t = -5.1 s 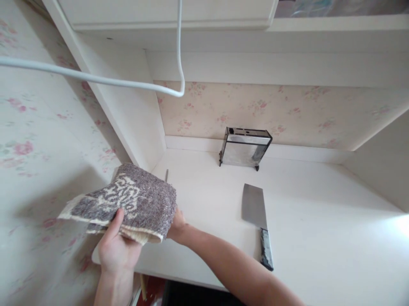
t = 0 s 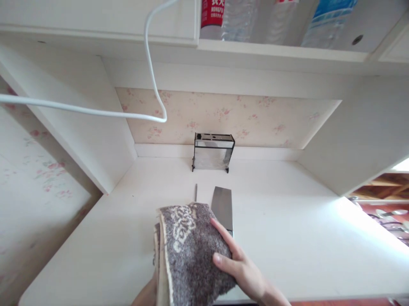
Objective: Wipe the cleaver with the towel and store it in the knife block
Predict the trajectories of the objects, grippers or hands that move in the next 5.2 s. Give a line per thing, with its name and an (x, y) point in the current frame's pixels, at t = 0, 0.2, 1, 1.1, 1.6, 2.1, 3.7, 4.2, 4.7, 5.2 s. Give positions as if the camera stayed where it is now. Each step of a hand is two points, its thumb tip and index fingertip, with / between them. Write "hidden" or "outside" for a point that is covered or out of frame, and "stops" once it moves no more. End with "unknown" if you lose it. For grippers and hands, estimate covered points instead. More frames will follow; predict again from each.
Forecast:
cleaver with dark handle: (223, 209) (223, 209) (223, 209) (223, 209) (223, 209) (223, 209) (238, 119) (233, 118) (228, 129) (230, 133)
gray patterned towel: (190, 253) (204, 251) (282, 221) (286, 226) (292, 229) stops
right hand: (218, 250)/(211, 222) (228, 255)/(222, 229) (303, 229)/(301, 216) (303, 233)/(301, 221) (318, 249)/(317, 244) (243, 258)/(226, 252) (267, 93)/(268, 109) (245, 94)/(249, 102) (232, 117)/(235, 121) (229, 130)/(231, 134)

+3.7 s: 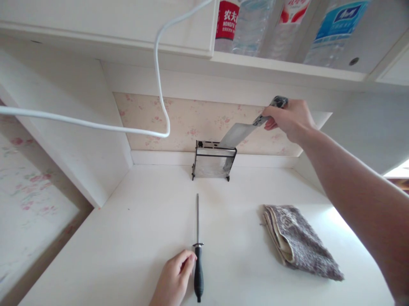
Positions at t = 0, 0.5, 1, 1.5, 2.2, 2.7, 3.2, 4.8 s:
cleaver with dark handle: (245, 129) (238, 128) (231, 138) (232, 141) (241, 141) stops
honing steel with black handle: (198, 247) (198, 247) (198, 247) (198, 247) (198, 247) (204, 243) (215, 166) (226, 111)
left hand: (196, 254)/(197, 267) (196, 256)/(198, 269) (196, 255)/(198, 269) (197, 255)/(198, 269) (191, 263)/(202, 258) (199, 268)/(213, 271) (206, 156)/(199, 151) (223, 98)/(216, 95)
right hand: (274, 105)/(273, 120) (250, 104)/(253, 112) (236, 126)/(238, 130) (231, 139)/(233, 143) (232, 145)/(236, 141) (253, 198)/(249, 197) (251, 209)/(246, 208) (250, 211)/(246, 212)

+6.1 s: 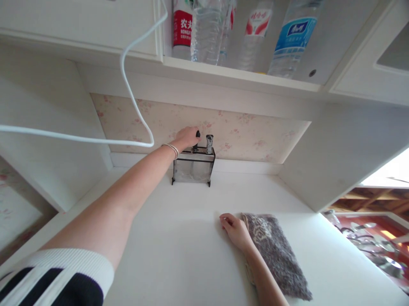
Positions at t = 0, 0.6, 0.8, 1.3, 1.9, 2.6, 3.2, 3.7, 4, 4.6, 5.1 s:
honing steel with black handle: (196, 144) (195, 144) (196, 144) (256, 156) stops
metal knife block with black frame: (193, 167) (193, 167) (193, 167) (193, 167) (193, 167) (203, 171) (248, 176) stops
left hand: (200, 139)/(198, 135) (200, 140)/(198, 134) (199, 140)/(197, 135) (191, 134)/(187, 131) (171, 160)/(175, 158) (184, 173)/(184, 162) (233, 188)/(230, 172) (231, 190)/(230, 179) (199, 217)/(205, 217) (169, 242)/(171, 244) (171, 226)/(174, 229)
right hand: (223, 219)/(220, 220) (223, 219)/(220, 220) (223, 219)/(220, 220) (222, 220)/(219, 221) (212, 174)/(218, 167) (216, 172)/(219, 161) (267, 183)/(267, 168) (263, 184)/(275, 172) (245, 231)/(253, 216) (226, 228)/(229, 227) (167, 223)/(164, 228)

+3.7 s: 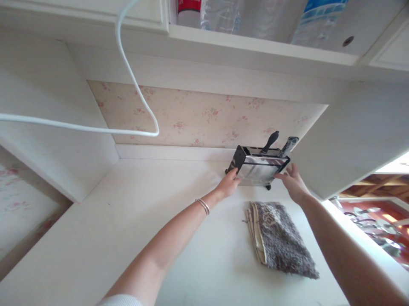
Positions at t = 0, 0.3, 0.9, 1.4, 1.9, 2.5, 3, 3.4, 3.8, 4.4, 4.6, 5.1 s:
left hand: (240, 180)/(238, 168) (210, 206)/(215, 206) (181, 230)/(183, 232) (182, 214)/(185, 217) stops
right hand: (273, 173)/(285, 161) (255, 218)/(262, 204) (237, 216)/(238, 215) (178, 212)/(175, 217) stops

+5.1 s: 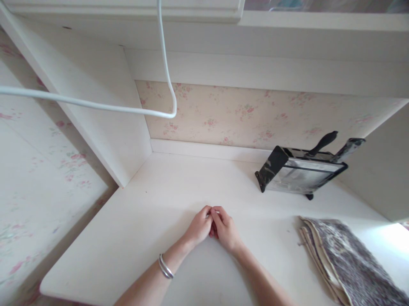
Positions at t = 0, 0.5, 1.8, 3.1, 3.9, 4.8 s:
metal knife block with black frame: (299, 173) (299, 173) (299, 173) (299, 173) (299, 173) (308, 172)
left hand: (215, 213)/(218, 215) (216, 213)/(218, 216) (214, 213)/(218, 215) (215, 213)/(218, 215) (219, 213)/(221, 219) (291, 168)/(283, 161)
right hand: (213, 210)/(207, 212) (213, 210)/(207, 212) (212, 210)/(207, 213) (212, 210)/(208, 213) (226, 208)/(221, 211) (345, 174)/(341, 170)

